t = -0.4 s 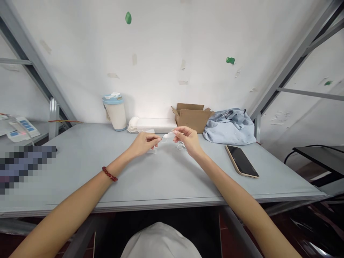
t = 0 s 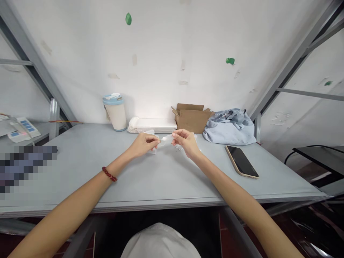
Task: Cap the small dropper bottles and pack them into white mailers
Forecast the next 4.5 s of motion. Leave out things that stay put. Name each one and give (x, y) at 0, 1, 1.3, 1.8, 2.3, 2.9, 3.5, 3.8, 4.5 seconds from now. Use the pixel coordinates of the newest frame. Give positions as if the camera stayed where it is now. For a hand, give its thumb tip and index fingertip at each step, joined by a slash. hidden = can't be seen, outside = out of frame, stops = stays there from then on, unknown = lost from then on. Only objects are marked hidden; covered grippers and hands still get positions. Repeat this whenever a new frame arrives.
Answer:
small white dropper bottle: (168, 138) (167, 137) (166, 139) (165, 141) (165, 143) (165, 139) (149, 136) stops
left hand: (161, 142)/(160, 147) (159, 137)/(159, 142) (160, 138)/(157, 144) (159, 142)/(156, 148) (160, 143)/(156, 150) (159, 139)/(156, 144) (145, 133)/(140, 138) (143, 137)/(141, 140) (143, 138)/(140, 141)
right hand: (172, 134)/(174, 135) (167, 138)/(169, 137) (167, 139)/(168, 138) (166, 142)/(167, 141) (166, 142)/(166, 142) (167, 139)/(167, 138) (169, 138)/(169, 138) (172, 137)/(172, 137) (181, 137)/(178, 138)

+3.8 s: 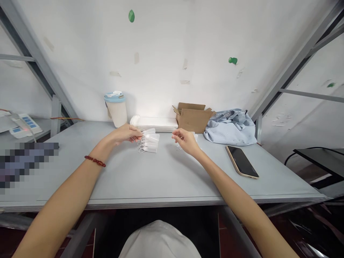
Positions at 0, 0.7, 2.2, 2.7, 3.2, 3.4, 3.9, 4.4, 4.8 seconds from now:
small white dropper bottle: hidden (187, 146) (172, 143) (170, 144) stops
left hand: (144, 136)/(142, 138) (144, 136)/(141, 139) (164, 139)/(164, 142) (164, 136)/(162, 145) (164, 136)/(165, 142) (164, 136)/(165, 142) (165, 137)/(160, 146) (163, 131)/(162, 140) (165, 140)/(160, 146)
right hand: (173, 136)/(173, 136) (182, 136)/(179, 137) (171, 148)/(175, 149) (168, 147)/(173, 149) (167, 148)/(172, 151) (166, 148)/(173, 151) (166, 144)/(174, 150) (166, 143)/(172, 149) (166, 144)/(171, 149)

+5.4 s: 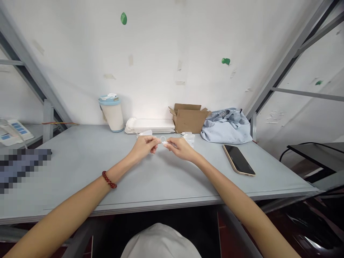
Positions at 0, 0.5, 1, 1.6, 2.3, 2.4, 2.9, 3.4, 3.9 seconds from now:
small white dropper bottle: (167, 144) (166, 144) (148, 130) (149, 133) (150, 133) (150, 133) (150, 133) hidden hidden
small white dropper bottle: hidden hidden hidden (181, 141) (181, 141) (183, 141) (182, 143) (173, 142) (171, 141)
left hand: (162, 140)/(158, 147) (161, 141)/(159, 146) (141, 129)/(138, 132) (142, 134)/(140, 136) (138, 132)/(135, 126) (140, 132)/(138, 126) (153, 135)/(153, 132) (160, 141)/(161, 136) (159, 140)/(160, 142)
right hand: (164, 144)/(171, 150) (164, 144)/(170, 151) (172, 140)/(173, 140) (178, 143)/(176, 139) (181, 144)/(178, 136) (182, 143)/(180, 137) (186, 148)/(185, 151) (171, 143)/(166, 143) (170, 142)/(165, 142)

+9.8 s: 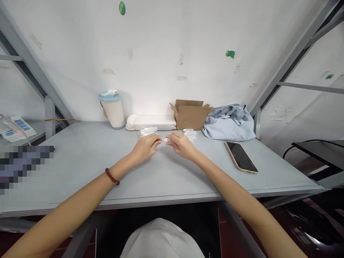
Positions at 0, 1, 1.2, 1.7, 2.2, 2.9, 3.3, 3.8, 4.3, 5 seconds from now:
small white dropper bottle: (168, 140) (149, 130) (149, 130) (150, 130) (150, 129) (150, 129) (150, 129) hidden hidden hidden
small white dropper bottle: hidden hidden hidden (183, 137) (184, 138) (186, 139) (179, 137) (174, 134) stops
left hand: (159, 141)/(160, 144) (144, 130)/(141, 131) (144, 131)/(141, 133) (144, 132)/(141, 134) (142, 130)/(140, 132) (142, 129)/(140, 131) (140, 124)/(141, 127) (151, 129)/(154, 128) (170, 143)/(164, 140) (170, 142)/(166, 134)
right hand: (168, 142)/(165, 140) (180, 136)/(178, 132) (180, 137)/(178, 133) (181, 138)/(179, 134) (185, 141)/(182, 137) (188, 143)/(186, 140) (181, 140)/(178, 137) (174, 134)/(170, 135) stops

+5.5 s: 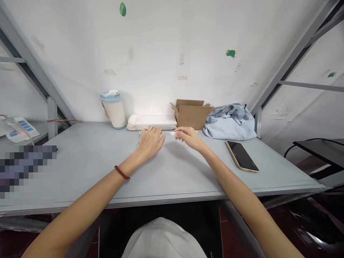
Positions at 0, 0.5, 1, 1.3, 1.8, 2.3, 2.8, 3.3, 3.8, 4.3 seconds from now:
small white dropper bottle: (175, 134) (175, 133) (175, 134) (174, 135) (173, 136) (173, 137) (173, 139) (172, 137) (171, 142) (170, 144)
left hand: (164, 136)/(165, 132) (166, 137)/(166, 138) (166, 138)/(166, 140) (166, 137)/(165, 138) (167, 137)/(165, 136) (166, 137)/(164, 137) (166, 138)/(164, 138) (166, 138)/(163, 137) (167, 143)/(165, 141) (167, 145)/(165, 142)
right hand: (176, 133)/(173, 136) (177, 132)/(174, 135) (177, 132)/(175, 137) (176, 133)/(174, 138) (174, 135)/(174, 140) (174, 135)/(175, 141) (173, 135)/(172, 139) (172, 133)/(171, 136) (170, 139)/(170, 142) (169, 140)/(168, 143)

